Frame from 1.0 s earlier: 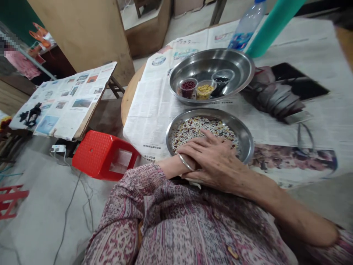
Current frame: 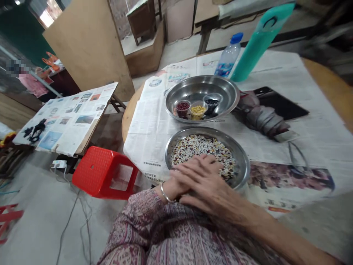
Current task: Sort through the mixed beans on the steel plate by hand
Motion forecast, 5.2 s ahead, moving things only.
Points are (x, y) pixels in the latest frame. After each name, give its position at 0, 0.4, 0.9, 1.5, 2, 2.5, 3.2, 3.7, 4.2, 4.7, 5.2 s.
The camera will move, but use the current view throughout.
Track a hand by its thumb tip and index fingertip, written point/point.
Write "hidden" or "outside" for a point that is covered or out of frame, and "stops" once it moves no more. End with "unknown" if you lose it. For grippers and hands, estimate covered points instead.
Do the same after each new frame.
mixed beans: (205, 157) (207, 158) (205, 155) (211, 155) stops
right hand: (181, 190)/(172, 173) (232, 160)/(241, 148) (236, 160)/(238, 150) (236, 159)/(238, 149) (235, 159)/(237, 149) (235, 159)/(237, 150) (235, 159)/(236, 151) stops

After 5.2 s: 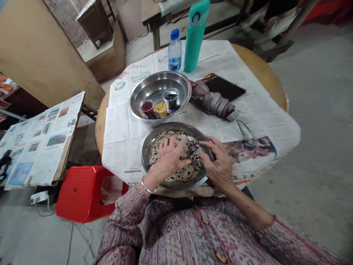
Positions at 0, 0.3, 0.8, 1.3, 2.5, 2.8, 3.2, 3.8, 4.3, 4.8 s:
left hand: (187, 156)/(186, 143) (186, 153)/(191, 154) (168, 162)/(166, 152) (179, 154)/(183, 154) (178, 152)/(183, 153) (162, 158)/(167, 158) (169, 164)/(173, 161) (170, 154)/(177, 151) (192, 144)/(182, 134) (169, 158)/(172, 158)
right hand: (200, 150)/(198, 144) (200, 150)/(198, 144) (199, 150)/(198, 145) (200, 151)/(198, 146) (199, 151)/(196, 146) (199, 151)/(196, 146) (199, 151)/(197, 147) (199, 151)/(197, 147) (204, 149)/(198, 146) (207, 147)/(198, 145)

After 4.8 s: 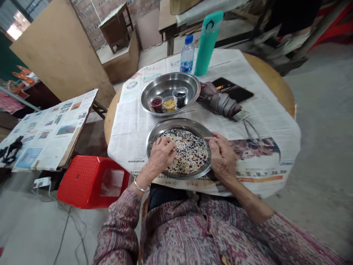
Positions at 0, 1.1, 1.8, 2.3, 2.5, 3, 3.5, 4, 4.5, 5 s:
left hand: (174, 150)/(176, 151) (154, 138)/(159, 133) (154, 136)/(157, 133) stops
right hand: (212, 141)/(204, 140) (178, 145)/(174, 143) (181, 141)/(179, 137) (167, 167)/(163, 168) (171, 152)/(168, 154) (180, 155)/(175, 153) (171, 141)/(170, 141) (169, 157)/(165, 157) (165, 149)/(159, 152) (176, 138)/(172, 140)

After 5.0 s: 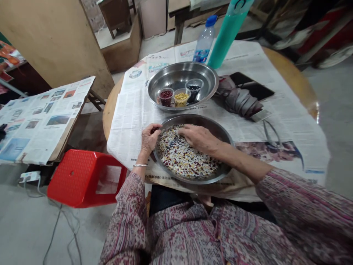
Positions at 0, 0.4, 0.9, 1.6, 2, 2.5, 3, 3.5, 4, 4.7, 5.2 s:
right hand: (184, 135)/(178, 137) (181, 164)/(174, 162) (179, 142)/(179, 135) (189, 168)/(190, 174) (189, 140)/(185, 138) (171, 155)/(168, 156) (161, 149)/(161, 146) (193, 142)/(187, 145) (178, 150)/(173, 155) unknown

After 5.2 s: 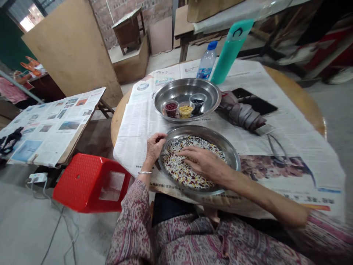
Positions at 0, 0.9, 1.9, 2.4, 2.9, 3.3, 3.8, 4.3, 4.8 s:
left hand: (164, 140)/(166, 137) (164, 140)/(167, 137) (164, 138)/(166, 136) (194, 165)/(192, 146) (195, 162)/(201, 164) (195, 179)/(197, 182) (198, 168)/(201, 155) (210, 176)/(217, 178) (192, 147)/(192, 147)
right hand: (186, 158)/(178, 157) (174, 166)/(168, 161) (206, 162)/(197, 162) (217, 162)/(213, 164) (220, 161)/(213, 159) (220, 162)/(213, 159) (220, 161)/(212, 159) (227, 161)/(215, 154) (227, 161)/(216, 151)

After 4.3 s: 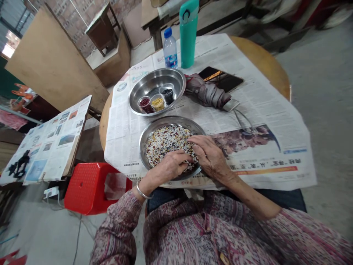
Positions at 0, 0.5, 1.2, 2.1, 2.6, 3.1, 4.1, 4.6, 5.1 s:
left hand: (187, 163)/(193, 163) (168, 140)/(171, 139) (170, 140)/(176, 139) (184, 159)/(183, 141) (157, 142)/(160, 143) (165, 141)/(173, 139) (172, 142)/(167, 131) (175, 151)/(178, 150) (173, 154)/(164, 137)
right hand: (194, 147)/(185, 143) (194, 147)/(185, 140) (193, 147)/(185, 141) (193, 147)/(185, 141) (193, 147)/(185, 142) (193, 148)/(185, 141) (195, 147)/(186, 141) (195, 147)/(191, 147) (193, 146)/(190, 147)

